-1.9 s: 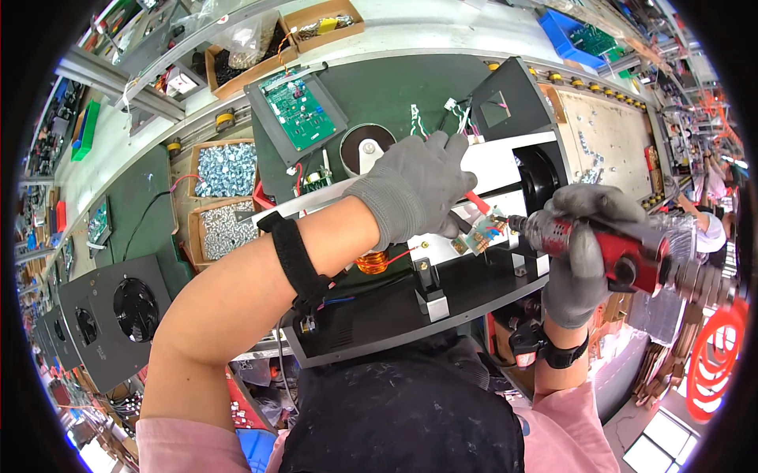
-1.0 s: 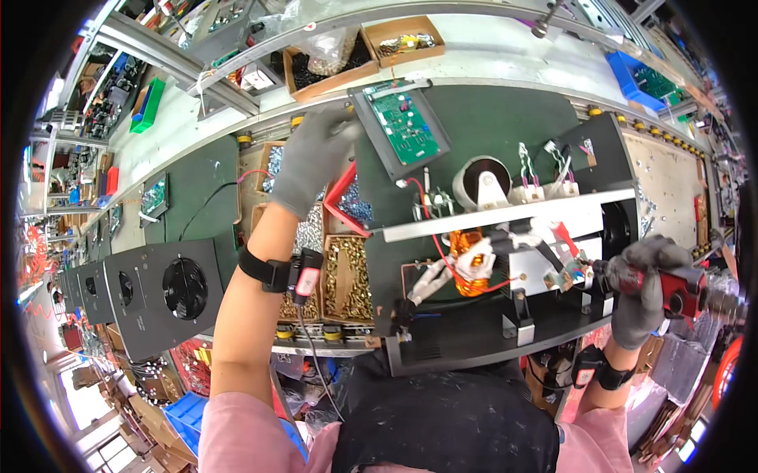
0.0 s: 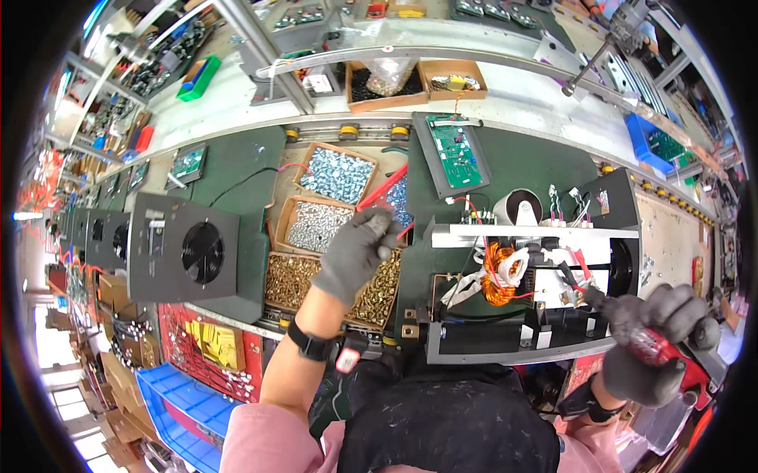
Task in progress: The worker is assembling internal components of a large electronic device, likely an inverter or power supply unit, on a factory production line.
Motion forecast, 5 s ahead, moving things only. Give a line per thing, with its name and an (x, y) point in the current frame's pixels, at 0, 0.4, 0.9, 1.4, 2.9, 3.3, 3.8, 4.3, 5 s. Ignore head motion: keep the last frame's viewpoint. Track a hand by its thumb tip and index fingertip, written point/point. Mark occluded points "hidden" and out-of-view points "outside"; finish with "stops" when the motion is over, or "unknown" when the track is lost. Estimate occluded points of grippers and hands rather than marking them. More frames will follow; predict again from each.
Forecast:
red pneumatic screwdriver: (654, 349) outside (219, 470) (222, 447) (465, 455) (451, 443) (487, 443) (670, 442) (730, 314)
yellow insulating plate: hidden hidden hidden hidden hidden hidden (197, 359) (423, 339) (635, 267)
left hand: (380, 213)/(388, 213) (376, 323)/(402, 339) (249, 352)/(275, 376) (209, 342)/(209, 344) (241, 363)/(234, 359) (232, 359)/(229, 361) (201, 358)/(200, 361) (390, 352)/(376, 340) (642, 258)/(631, 256)
right hand: (675, 371)/(689, 334) outside/(537, 457) (228, 470)/(209, 465) outside/(205, 455) outside/(506, 446) outside/(490, 428) (501, 470)/(527, 421) (668, 453)/(688, 420) unknown

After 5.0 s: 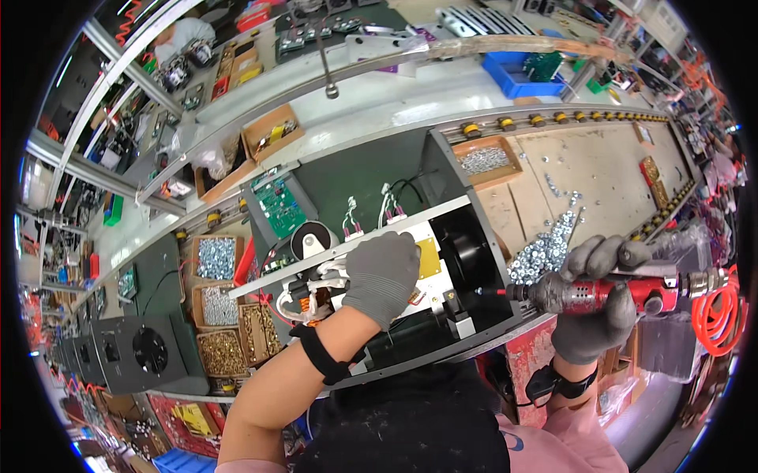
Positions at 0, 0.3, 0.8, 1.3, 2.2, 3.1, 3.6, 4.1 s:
red pneumatic screwdriver: (610, 294) (547, 228) (489, 203) (526, 238) (521, 267) (481, 312) (478, 261) (480, 263)
left hand: (414, 251)/(401, 254) (425, 275)/(408, 246) (427, 270)/(408, 240) (411, 265)/(397, 246) (416, 244)/(428, 248) (401, 378)/(393, 373) (382, 285)/(396, 272) (392, 253)/(401, 260)
right hand: (621, 293)/(629, 244) (539, 227)/(550, 179) (445, 207)/(456, 175) (492, 238)/(514, 188) (523, 286)/(537, 202) (430, 295)/(447, 271) (433, 257)/(442, 236) (437, 267)/(449, 230)

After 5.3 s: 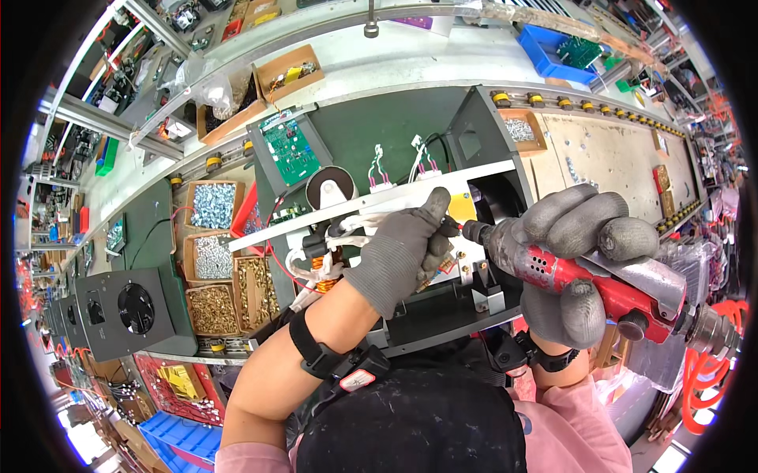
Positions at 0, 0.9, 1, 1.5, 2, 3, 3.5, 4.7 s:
red pneumatic screwdriver: (592, 281) (510, 154) (505, 147) (508, 158) (592, 289) (556, 225) (546, 217) (529, 170)
left hand: (443, 189)/(451, 233) (418, 248)/(434, 235) (419, 248)/(433, 235) (422, 237)/(429, 237) (429, 205)/(441, 242) (418, 204)/(444, 263) (420, 210)/(441, 271) (428, 216)/(440, 274)
right hand: (573, 303)/(609, 240) (468, 159)/(485, 134) (464, 158)/(480, 133) (464, 158)/(478, 131) (604, 315)/(629, 224) (514, 214)/(539, 187) (506, 212)/(525, 193) (499, 167)/(515, 142)

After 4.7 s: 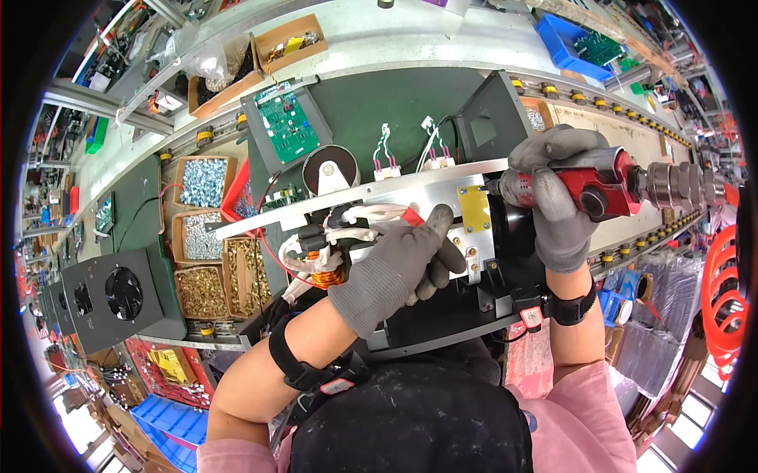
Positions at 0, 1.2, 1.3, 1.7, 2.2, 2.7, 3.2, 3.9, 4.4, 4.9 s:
red pneumatic screwdriver: (580, 188) (583, 335) (560, 336) (557, 341) (552, 347) (547, 354) stops
chassis with copper coil on green pallet: (385, 251) (416, 257) (422, 249) (479, 217) (527, 219) (608, 197) (711, 210) stops
chassis with fan on green pallet: (112, 298) (112, 298) (112, 298) (112, 298) (112, 298) (112, 298) (112, 298) (110, 283) (171, 281) (345, 268)
left hand: (440, 210)/(448, 274) (401, 263)/(429, 224) (414, 258)/(442, 223) (280, 178)/(308, 150) (196, 225)/(201, 222) (265, 211)/(263, 200) (212, 290)/(209, 290) (190, 303)/(173, 307) (255, 302)/(239, 300) (378, 309)/(356, 291)
right hand: (530, 168)/(553, 143) (570, 329)/(581, 325) (549, 335)/(567, 330) (476, 332)/(492, 317) (393, 315)/(403, 293) (515, 283)/(526, 267) (509, 231)/(522, 207) (479, 328)/(486, 314) (625, 328)/(631, 326) (646, 309)/(661, 304)

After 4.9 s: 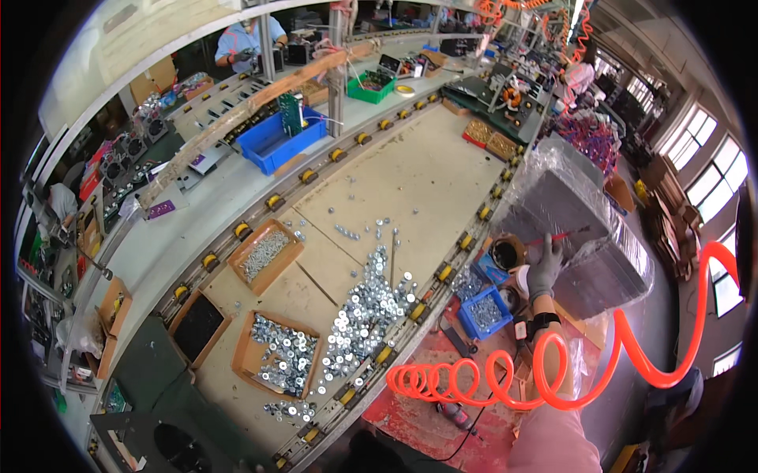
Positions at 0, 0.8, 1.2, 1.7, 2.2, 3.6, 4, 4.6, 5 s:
chassis with fan on green pallet: (166, 447) (196, 428) (189, 437) outside hidden hidden hidden hidden hidden
red-handled brush: (559, 236) (535, 265) (549, 272) (553, 457) outside hidden hidden hidden hidden
left hand: (262, 466)/(244, 460) (315, 437)/(295, 426) (317, 445)/(303, 430) outside outside unknown
right hand: (540, 257)/(548, 235) (521, 259)/(515, 265) (558, 281)/(553, 278) (568, 466)/(550, 467) outside unknown

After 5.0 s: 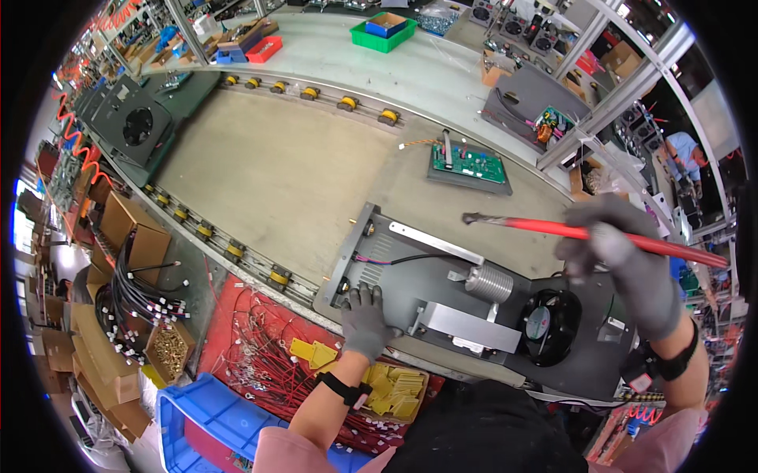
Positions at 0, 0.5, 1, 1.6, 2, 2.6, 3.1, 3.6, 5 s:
red-handled brush: (592, 235) (464, 231) (670, 206) (477, 152) (437, 159) (451, 161) (472, 209) (470, 209) (661, 466)
left hand: (397, 329)/(374, 286) (411, 335)/(388, 293) (396, 331)/(377, 284) (397, 328)/(377, 285) (402, 330)/(383, 288) (416, 336)/(398, 295) (416, 336)/(398, 295) (416, 335)/(397, 295) (580, 355)/(577, 333)
right hand: (603, 231)/(573, 225) (440, 231)/(439, 232) (698, 194)/(663, 193) (454, 173)/(462, 184) (420, 170)/(431, 180) (438, 174)/(444, 183) (453, 221)/(451, 217) (447, 220)/(448, 216) unknown

